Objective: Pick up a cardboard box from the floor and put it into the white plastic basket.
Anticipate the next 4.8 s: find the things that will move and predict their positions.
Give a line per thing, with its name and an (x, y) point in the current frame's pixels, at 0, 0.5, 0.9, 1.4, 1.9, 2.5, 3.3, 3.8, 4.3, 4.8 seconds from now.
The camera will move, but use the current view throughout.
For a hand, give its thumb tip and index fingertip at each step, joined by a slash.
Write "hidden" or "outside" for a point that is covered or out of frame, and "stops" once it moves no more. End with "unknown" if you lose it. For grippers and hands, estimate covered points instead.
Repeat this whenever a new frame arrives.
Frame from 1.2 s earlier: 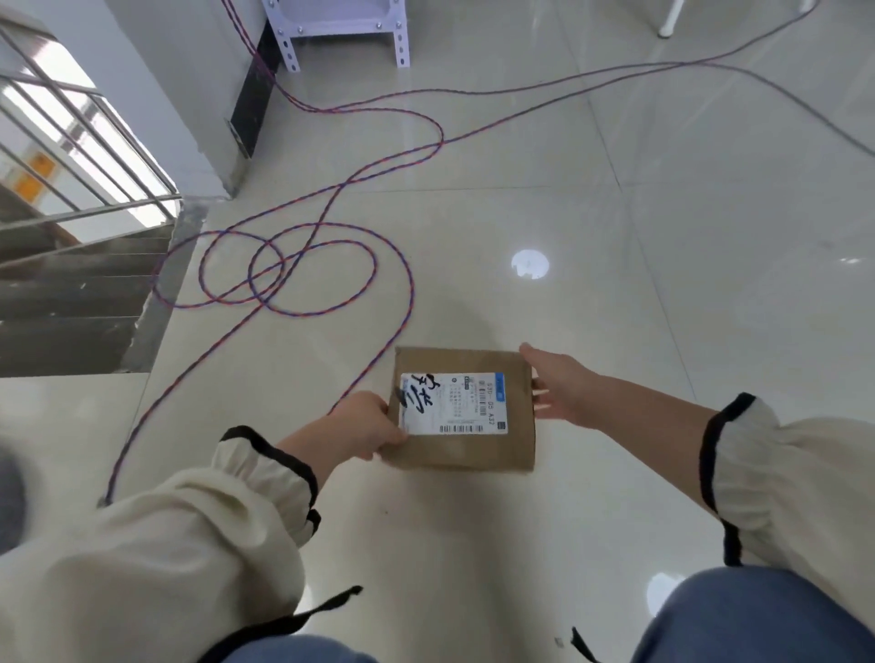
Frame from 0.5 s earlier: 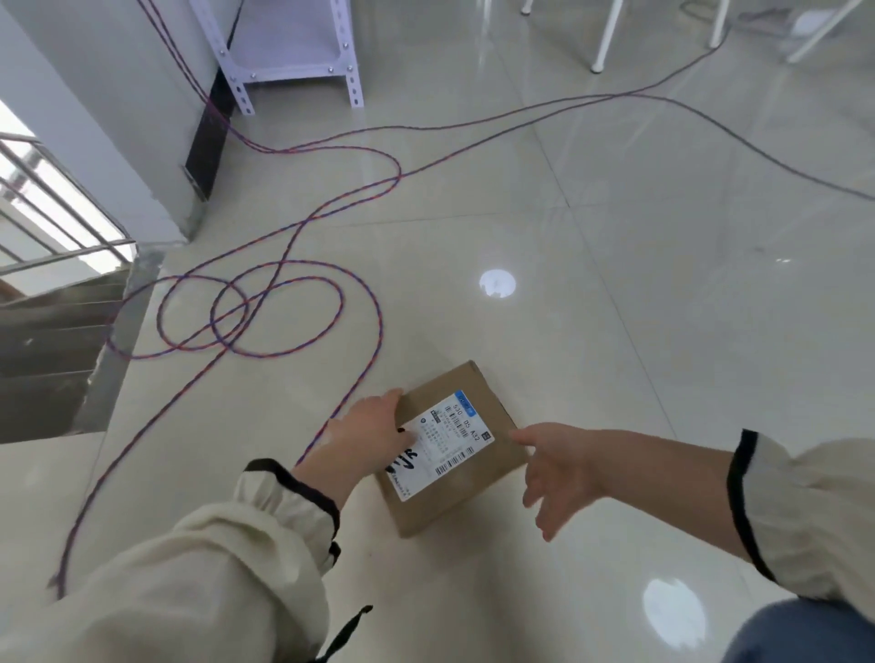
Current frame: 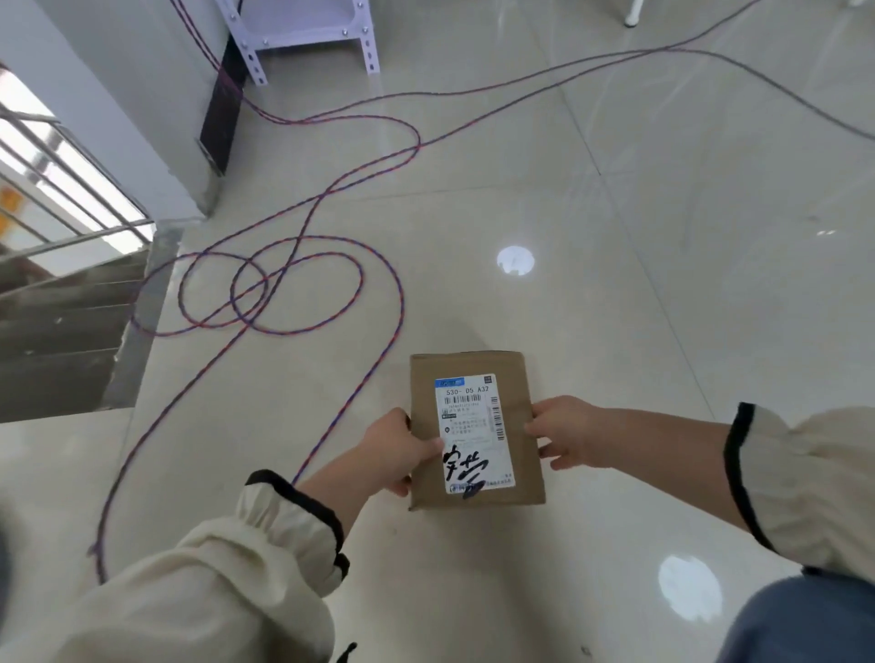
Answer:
small cardboard box with white shipping label: (474, 431) (470, 357) hidden hidden hidden hidden hidden hidden hidden hidden
left hand: (444, 441)/(417, 434) (425, 389)/(427, 385) outside unknown
right hand: (525, 433)/(512, 429) (532, 357)/(506, 351) unknown

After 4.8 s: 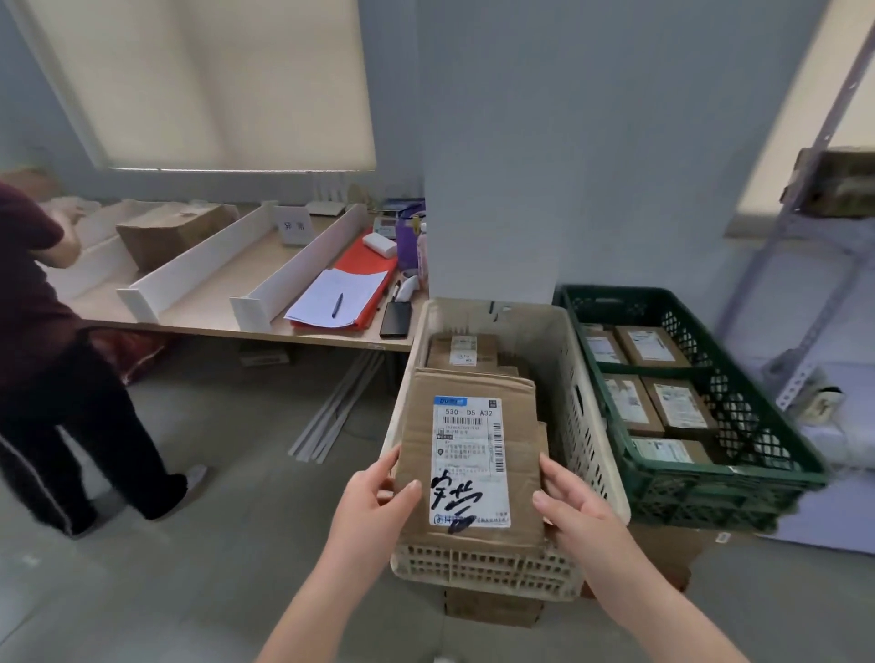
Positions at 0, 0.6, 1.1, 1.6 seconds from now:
small cardboard box with white shipping label: (469, 458) (470, 327) (458, 340) (457, 339)
left hand: (416, 482)/(404, 438) (471, 354)/(440, 323) (441, 365)/(441, 338) (441, 369)/(439, 337)
right hand: (530, 491)/(530, 448) (492, 351)/(501, 330) (476, 356)/(484, 342) (473, 351)/(483, 337)

